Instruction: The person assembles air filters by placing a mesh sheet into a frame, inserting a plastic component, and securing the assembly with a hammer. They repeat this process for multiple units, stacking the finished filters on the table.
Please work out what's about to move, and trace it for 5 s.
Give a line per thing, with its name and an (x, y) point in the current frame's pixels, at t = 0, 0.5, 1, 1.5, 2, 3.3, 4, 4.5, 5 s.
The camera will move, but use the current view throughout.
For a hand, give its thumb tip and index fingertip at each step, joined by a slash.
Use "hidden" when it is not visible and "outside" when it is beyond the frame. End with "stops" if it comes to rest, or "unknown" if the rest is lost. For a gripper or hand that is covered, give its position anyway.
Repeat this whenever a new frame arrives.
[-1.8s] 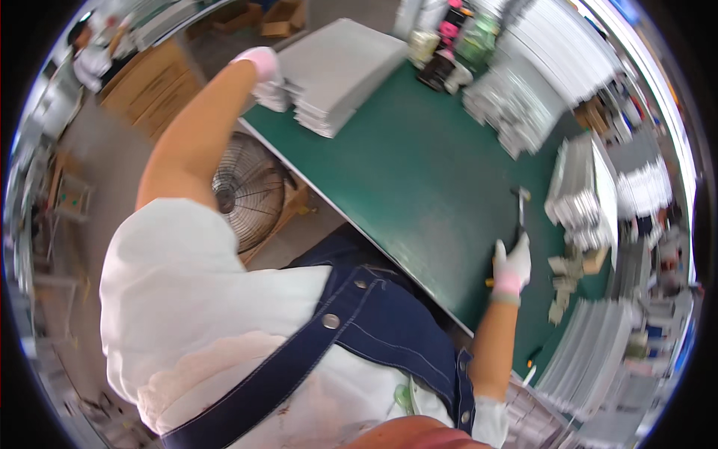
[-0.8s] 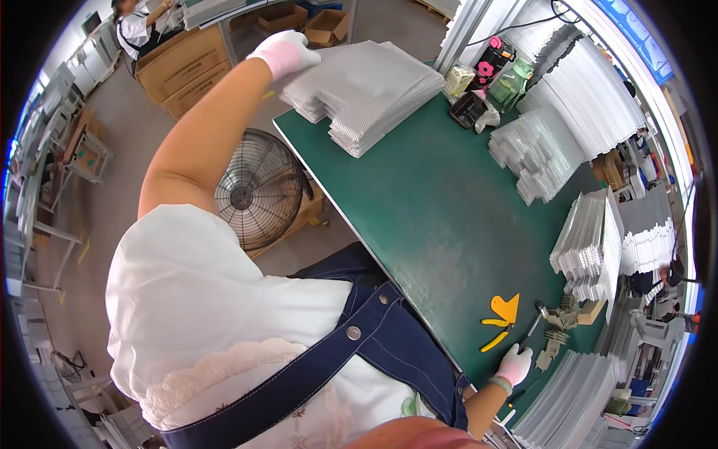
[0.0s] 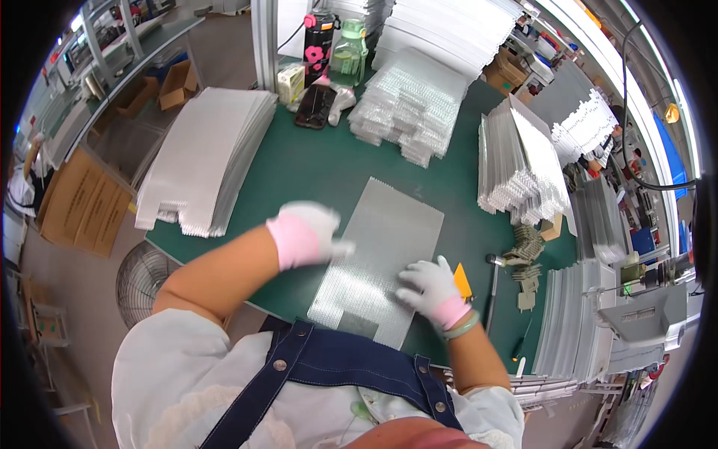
notched silver mesh sheet: (378, 260) (383, 245) (383, 245) (383, 245) (383, 245) hidden hidden hidden hidden
notched silver mesh sheet: (411, 99) (411, 99) (414, 94) (433, 77) (500, 54) (380, 267) (385, 264) (386, 269) (386, 263)
left hand: (354, 245)/(327, 230) (403, 74)/(375, 69) (399, 77)/(382, 70) (430, 128)/(436, 106) (425, 115)/(425, 96) (347, 270)/(329, 254) (350, 272)/(339, 248) (352, 273)/(357, 243) (346, 299)/(357, 253)
right hand: (403, 285)/(408, 262) (447, 97)/(468, 106) (452, 78)/(466, 77) (478, 75)/(480, 73) (522, 116)/(534, 102) (400, 310)/(423, 301) (401, 312)/(422, 303) (404, 311)/(431, 294) (535, 186)/(573, 179)

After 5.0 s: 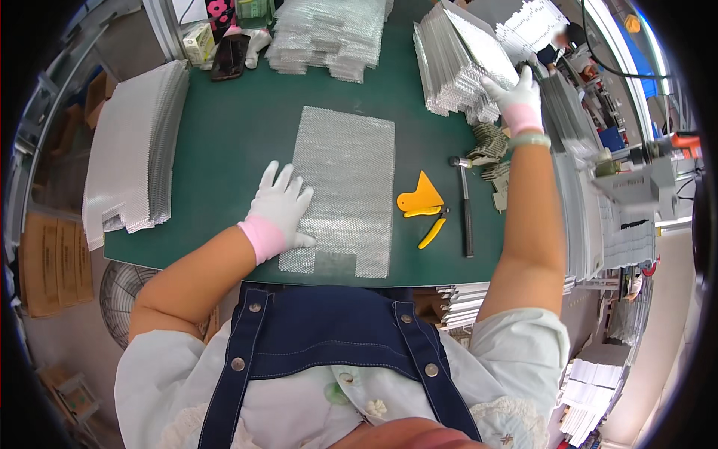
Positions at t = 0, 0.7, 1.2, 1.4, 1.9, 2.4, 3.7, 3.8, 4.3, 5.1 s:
notched silver mesh sheet: (480, 47) (490, 54) (407, 84) (385, 130) (351, 189) (342, 195) (340, 194) (341, 198) (341, 204) (339, 189)
left hand: (311, 240)/(308, 188) (308, 231)/(298, 197) (426, 171)/(405, 125) (375, 182)/(379, 151) (314, 225)/(276, 195) (312, 223)/(281, 208) (306, 159)/(284, 142) (304, 162)/(277, 146) (303, 242)/(279, 245) (302, 243)/(308, 196)
right hand: (486, 80)/(528, 70) (484, 93)/(499, 86) (412, 169)/(416, 135) (420, 246)/(436, 217) (379, 239)/(406, 213) (371, 238)/(395, 213) (374, 236)/(395, 212) (376, 235)/(399, 212) (378, 246)/(397, 226) (367, 247)/(388, 209)

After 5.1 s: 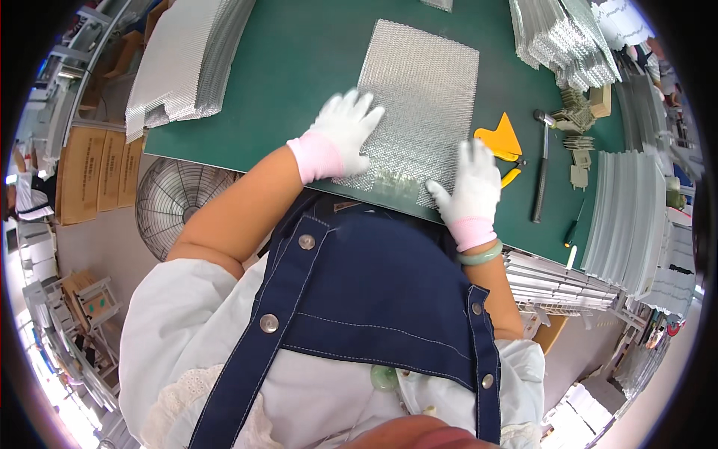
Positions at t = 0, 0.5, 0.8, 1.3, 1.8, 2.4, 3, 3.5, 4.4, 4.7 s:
notched silver mesh sheet: (415, 110) (415, 113) (415, 116) (417, 115) (409, 164) (406, 161) (406, 158) (404, 159) (420, 158) (420, 158)
gray plastic latch component: (579, 175) (579, 175) (579, 175) (576, 171) (579, 214) (392, 221) (393, 219) (392, 223) (394, 221) (401, 219)
left hand: (364, 155)/(380, 106) (360, 157)/(382, 101) (356, 155)/(380, 100) (346, 161)/(376, 105) (363, 185)/(348, 136) (367, 193)/(375, 189) (366, 192)/(379, 193) (364, 193)/(377, 194) (376, 209)/(382, 218) (376, 230)/(365, 209)
right hand: (433, 178)/(465, 141) (420, 196)/(456, 144) (415, 196)/(454, 141) (563, 170)/(586, 180) (588, 219)/(586, 204) (403, 227)/(396, 217) (403, 225)/(398, 217) (403, 230)/(396, 219) (434, 220)/(424, 214) (423, 240)/(400, 243)

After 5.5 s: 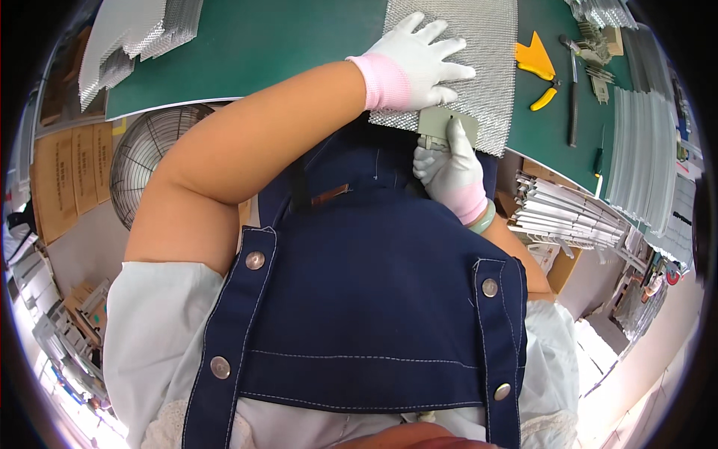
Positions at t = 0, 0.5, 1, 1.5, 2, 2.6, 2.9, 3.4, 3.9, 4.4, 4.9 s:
notched silver mesh sheet: (466, 58) (466, 58) (466, 58) (466, 58) (466, 58) (466, 58) (449, 54) (430, 79) (428, 71) (422, 66) (430, 73)
gray plastic latch component: (447, 127) (444, 142) (457, 122) (457, 122) (457, 122) (457, 122) (427, 121) (413, 154) (414, 142) (412, 135) (414, 142)
bendable aluminum frame strip: hidden hidden hidden (526, 223) (510, 197) (422, 216) (416, 191) (407, 208) (403, 196) (402, 185) (405, 189)
left hand: (451, 91)/(472, 70) (449, 108)/(469, 84) (442, 92)/(473, 64) (451, 148)/(491, 103) (574, 89)/(492, 159) (367, 123)/(353, 108) (370, 108)/(333, 118) (347, 147)/(347, 147) (345, 136)/(348, 129) (340, 127)/(345, 112) (345, 130)/(348, 120)
right hand: (456, 123)/(423, 136) (449, 141)/(425, 138) (447, 157)/(427, 157) (523, 216)/(515, 213) (565, 232)/(578, 224) (503, 161)/(522, 138) (484, 140)/(494, 126) (472, 173)/(466, 168) (480, 156)/(472, 151) (470, 149)/(464, 145) (465, 160)/(461, 166)

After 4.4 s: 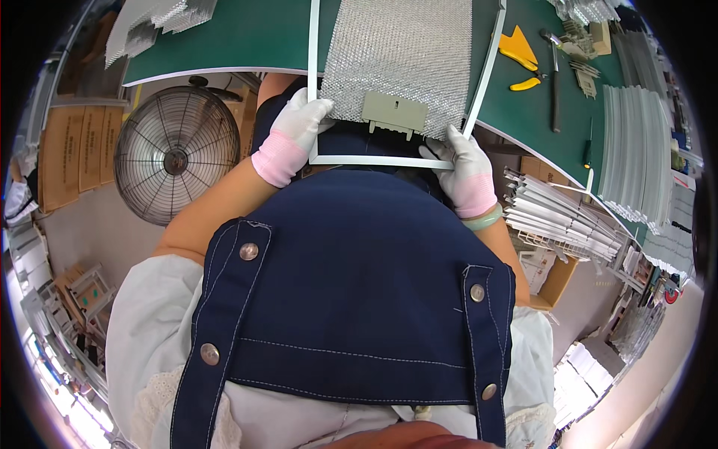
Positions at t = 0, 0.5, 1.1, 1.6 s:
notched silver mesh sheet: (401, 47) (407, 52) (410, 59) (405, 58)
right hand: (450, 128)/(445, 126) (446, 139)/(443, 146) (448, 153)/(440, 153) (466, 135)/(459, 129)

